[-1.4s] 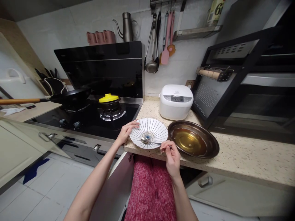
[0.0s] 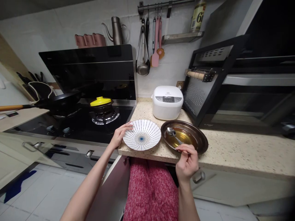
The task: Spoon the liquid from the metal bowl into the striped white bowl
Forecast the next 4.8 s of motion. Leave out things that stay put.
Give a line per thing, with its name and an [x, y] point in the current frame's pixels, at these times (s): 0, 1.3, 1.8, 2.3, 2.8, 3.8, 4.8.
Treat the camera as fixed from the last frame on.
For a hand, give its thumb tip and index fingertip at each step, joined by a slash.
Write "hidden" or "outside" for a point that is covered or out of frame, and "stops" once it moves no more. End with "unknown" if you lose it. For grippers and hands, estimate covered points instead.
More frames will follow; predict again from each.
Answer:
metal spoon: [176, 137] [155, 137] [152, 140] [145, 144] [152, 141] [173, 138] [152, 140]
right hand: [185, 150]/[180, 150] [166, 150]/[160, 152] [159, 146]/[155, 150] [161, 146]/[157, 151] [174, 147]/[169, 152] [172, 152]/[166, 152] [159, 146]/[155, 149]

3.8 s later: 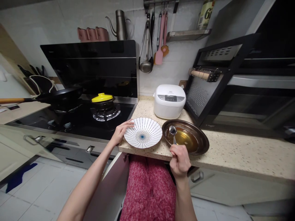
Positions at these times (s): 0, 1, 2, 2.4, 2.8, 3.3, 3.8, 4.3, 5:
metal spoon: [174, 137] [153, 138] [145, 141] [161, 136] [181, 136] [179, 137] [159, 138] [153, 139] [150, 136]
right hand: [173, 151]/[167, 151] [160, 145]/[156, 148] [165, 142]/[162, 147] [183, 145]/[178, 149] [193, 150]/[187, 150] [180, 147]/[174, 144] [170, 149]/[167, 149] [163, 145]/[159, 146] [159, 139]/[156, 139]

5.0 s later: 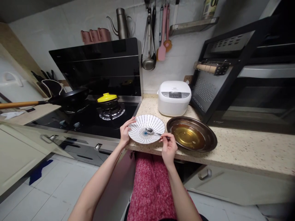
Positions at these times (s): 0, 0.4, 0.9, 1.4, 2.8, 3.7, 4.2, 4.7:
metal spoon: [155, 133] [155, 134] [154, 136] [154, 136] [156, 139] [161, 137] [177, 134] [182, 135]
right hand: [164, 136]/[161, 137] [164, 138]/[161, 139] [164, 141]/[161, 142] [164, 141]/[161, 141] [172, 142]/[167, 146] [179, 141]/[174, 144] [199, 143]/[192, 145] [189, 146]/[184, 147]

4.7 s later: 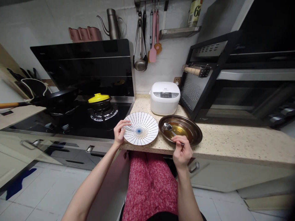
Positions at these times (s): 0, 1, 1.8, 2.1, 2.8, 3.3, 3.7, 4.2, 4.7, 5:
metal spoon: [172, 132] [151, 137] [149, 138] [149, 138] [150, 137] [148, 138] [149, 139] [155, 135] [166, 131] [171, 131]
right hand: [178, 141]/[174, 142] [163, 144]/[158, 146] [162, 140]/[157, 142] [160, 140]/[158, 140] [162, 140]/[158, 142] [161, 140]/[157, 143] [163, 140]/[160, 142] [170, 139]/[167, 140] [185, 136]/[181, 138] [186, 137]/[182, 138]

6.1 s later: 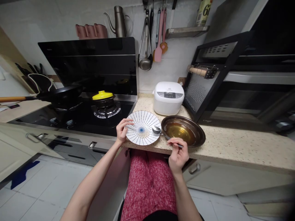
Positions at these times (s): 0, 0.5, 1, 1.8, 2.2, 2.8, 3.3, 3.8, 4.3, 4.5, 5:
metal spoon: [163, 135] [154, 137] [152, 137] [153, 136] [149, 137] [153, 136] [165, 132] [177, 131] [173, 133] [174, 132] [157, 136]
right hand: [176, 143]/[171, 144] [164, 140]/[160, 142] [165, 138]/[161, 140] [163, 141]/[159, 143] [162, 138]/[159, 141] [167, 139]/[164, 140] [183, 137]/[180, 138] [190, 139]/[186, 139] [175, 141]/[170, 140] [178, 142]/[174, 141] [167, 142]/[162, 142]

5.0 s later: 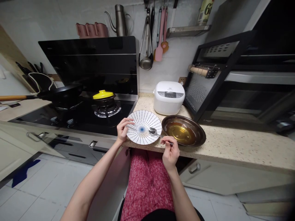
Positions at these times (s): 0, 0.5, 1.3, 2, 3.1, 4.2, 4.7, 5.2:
metal spoon: [158, 135] [153, 137] [153, 137] [149, 137] [168, 132] [175, 133] [173, 133] [156, 135]
right hand: [167, 141]/[163, 141] [162, 140]/[158, 141] [163, 139]/[159, 140] [161, 138]/[157, 140] [186, 139]/[182, 141] [176, 141]/[171, 139] [188, 143]/[185, 143] [162, 138]/[158, 139]

